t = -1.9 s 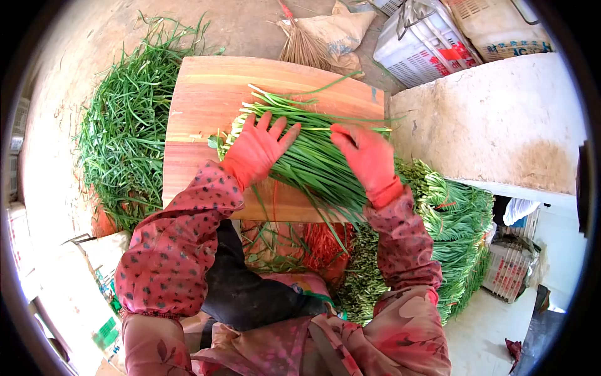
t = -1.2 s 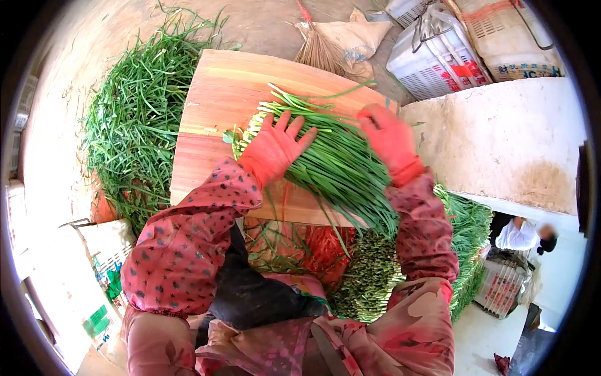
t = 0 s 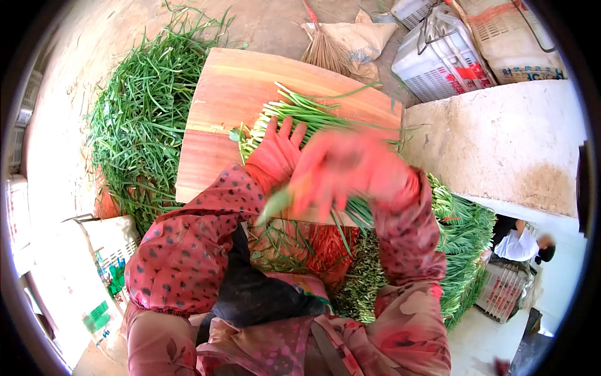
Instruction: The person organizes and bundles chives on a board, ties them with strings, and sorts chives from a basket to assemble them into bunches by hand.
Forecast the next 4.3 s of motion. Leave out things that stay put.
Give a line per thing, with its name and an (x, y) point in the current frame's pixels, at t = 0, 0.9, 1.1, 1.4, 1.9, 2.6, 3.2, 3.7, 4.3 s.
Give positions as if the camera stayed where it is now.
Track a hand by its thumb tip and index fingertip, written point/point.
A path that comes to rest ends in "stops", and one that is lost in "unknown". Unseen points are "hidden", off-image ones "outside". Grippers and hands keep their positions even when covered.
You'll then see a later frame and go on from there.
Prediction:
bundle of green chives: (308, 127) (325, 176) (330, 176) (339, 180) (357, 180) (354, 175) (357, 178) (357, 180) (363, 183)
red tying string: (289, 201) (289, 201) (289, 201) (278, 226) (303, 173) (307, 160) (305, 164) (306, 171) (306, 182)
left hand: (299, 152)/(312, 132) (281, 172)/(296, 136) (279, 173)/(298, 139) (284, 174)/(301, 139) (291, 179)/(297, 140) (302, 119)/(296, 121) (306, 135)/(308, 135) (308, 135)/(307, 136) (294, 188)/(294, 145)
right hand: (316, 184)/(309, 183) (312, 151)/(307, 133) (301, 226)/(286, 213) (287, 219)/(287, 210) (302, 160)/(306, 154) (307, 152)/(311, 153) (306, 143)/(305, 150) (306, 148)/(312, 148) (320, 164)/(319, 158)

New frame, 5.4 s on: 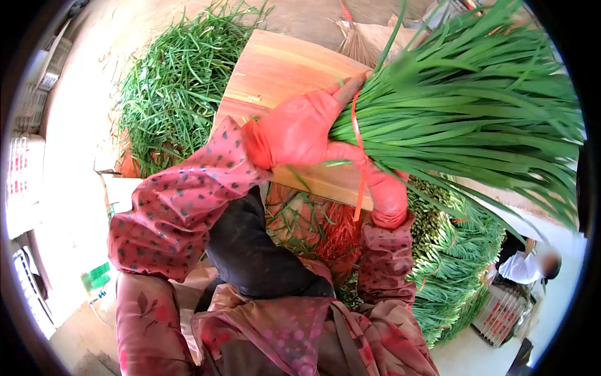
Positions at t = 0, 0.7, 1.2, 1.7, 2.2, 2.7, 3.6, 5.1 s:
bundle of green chives: (432, 113) (417, 91) (383, 86) (353, 113) (366, 118) (343, 135) (374, 133) (327, 139)
red tying string: (356, 127) (313, 143) (326, 138) (334, 134) (359, 119) (337, 128) (338, 148) (332, 140)
left hand: (356, 158)/(356, 80) (324, 145)/(328, 104) (311, 172)/(329, 131) (308, 161)/(296, 130) (323, 168)/(323, 110) (298, 151)/(298, 112) (319, 141)/(317, 134) (251, 81)/(268, 86)
right hand: (366, 148)/(361, 133) (362, 132)/(345, 118) (312, 169)/(321, 149) (349, 155)/(351, 149) (362, 119)/(355, 118) (350, 124)/(355, 121) (334, 115)/(335, 115) (344, 108)/(328, 115)

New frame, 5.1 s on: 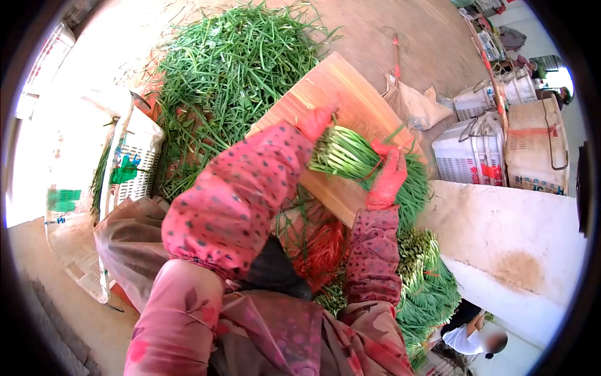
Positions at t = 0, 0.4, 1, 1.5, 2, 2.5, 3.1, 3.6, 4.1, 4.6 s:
bundle of green chives: (371, 164) (364, 162) (370, 164) (367, 163) (396, 178) (384, 182) (385, 157) (294, 136) (279, 151) (267, 145)
red tying string: (375, 167) (364, 162) (363, 163) (361, 161) hidden hidden hidden (293, 127) (276, 143) (258, 125)
left hand: (334, 94)/(334, 103) (324, 127)/(324, 121) (323, 123)/(327, 119) (292, 116)/(286, 81) (352, 162)/(353, 146) (343, 183)/(360, 156) (380, 199)/(376, 164) (257, 116)/(302, 117) (248, 138)/(287, 141) (233, 128)/(273, 131)
right hand: (394, 148)/(378, 148) (382, 139)/(369, 139) (380, 139)/(367, 139) (386, 137)/(378, 132) (383, 162)/(374, 154) (365, 191)/(349, 182) (363, 203)/(368, 183) (369, 268)/(367, 257) (319, 305)/(314, 294) (264, 281)/(266, 279)

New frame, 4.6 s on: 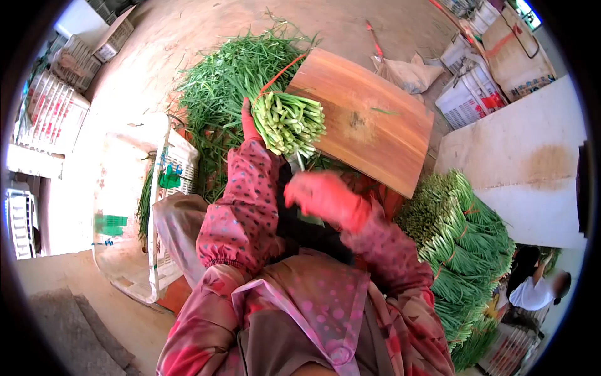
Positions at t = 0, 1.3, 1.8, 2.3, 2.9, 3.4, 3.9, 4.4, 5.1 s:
bundle of green chives: (272, 102) (347, 99) (476, 245) (415, 330) (438, 300) (438, 300) hidden hidden hidden
red tying string: (263, 91) (336, 165) (452, 256) (404, 320) (423, 297) (423, 297) hidden hidden hidden
red tying string: hidden hidden hidden hidden hidden hidden (338, 171) (333, 170) (323, 168)
left hand: (248, 97)/(274, 92) (334, 130)/(325, 112) (356, 143)/(352, 130) (350, 149)/(342, 144) (331, 167)/(343, 152) (324, 169)/(334, 152) (367, 250)/(391, 219) (250, 225)/(263, 175) (165, 262)/(162, 239)
right hand: (289, 194)/(293, 199) (349, 156)/(352, 117) (485, 269)/(487, 248) (424, 331)/(416, 323) (371, 231)/(368, 233) (355, 239)/(357, 239) (378, 145)/(376, 137) (368, 133)/(363, 116) (145, 88)/(126, 36)

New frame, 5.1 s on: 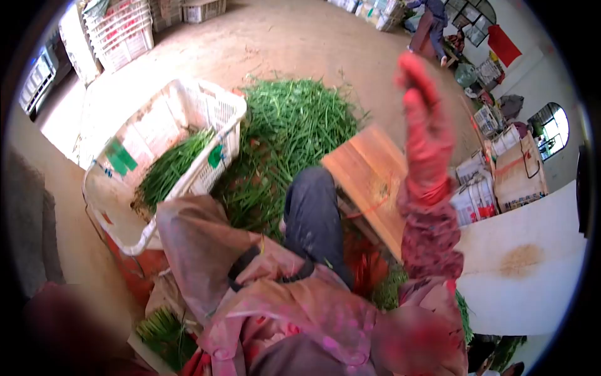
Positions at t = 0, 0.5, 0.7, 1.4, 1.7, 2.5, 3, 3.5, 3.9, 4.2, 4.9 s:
loose bunch of green chives: (177, 164) (177, 164) (177, 164) (177, 164) (177, 164) (199, 154) (178, 147) (174, 147) (180, 152) (184, 154) (173, 156)
left hand: (248, 209)/(250, 189) (225, 217)/(224, 197) (190, 200)/(187, 176) (161, 147)/(155, 140) (192, 140)/(181, 129) (202, 153)/(192, 147) (179, 145)/(173, 140) (180, 147)/(168, 147) (171, 146)/(170, 148) (175, 149)/(176, 152) (151, 141)/(156, 143)
right hand: (404, 103)/(410, 75) (321, 255)/(301, 228) (319, 247)/(296, 221) (250, 245)/(253, 244) (259, 214)/(263, 210) (258, 205)/(261, 204) (207, 113)/(207, 107) (161, 133)/(171, 122) (170, 136)/(174, 133) (170, 138)/(178, 133) (159, 141)/(162, 138)

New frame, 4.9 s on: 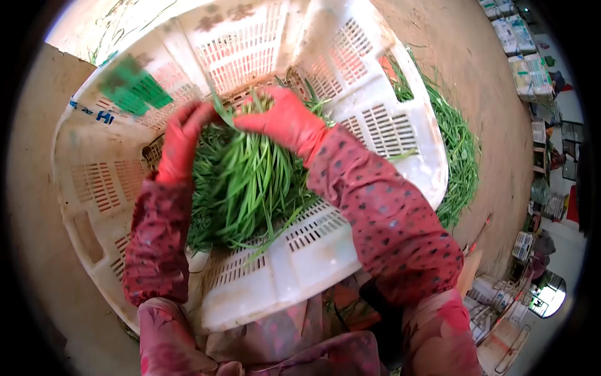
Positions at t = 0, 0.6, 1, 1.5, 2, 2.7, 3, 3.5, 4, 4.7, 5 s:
loose bunch of green chives: (255, 164) (549, 255) (344, 303) (343, 275) (367, 278) (385, 270) (372, 258) (387, 276) (351, 351) (265, 371) (261, 375)
left hand: (218, 110)/(228, 113) (198, 113)/(208, 121) (294, 347)/(334, 335) (319, 322)/(336, 300) (358, 341)/(361, 311) (367, 312)/(375, 284) (364, 308)/(368, 288) (361, 327)/(360, 326) (358, 371)/(365, 372) outside outside
right hand: (239, 125)/(248, 107) (559, 223)/(578, 170) outside (386, 326)/(377, 296) (371, 324)/(375, 299) (369, 313)/(369, 285) (367, 299)/(372, 273) (372, 289)/(374, 280) outside (371, 315)/(374, 306) (301, 350)/(306, 339)

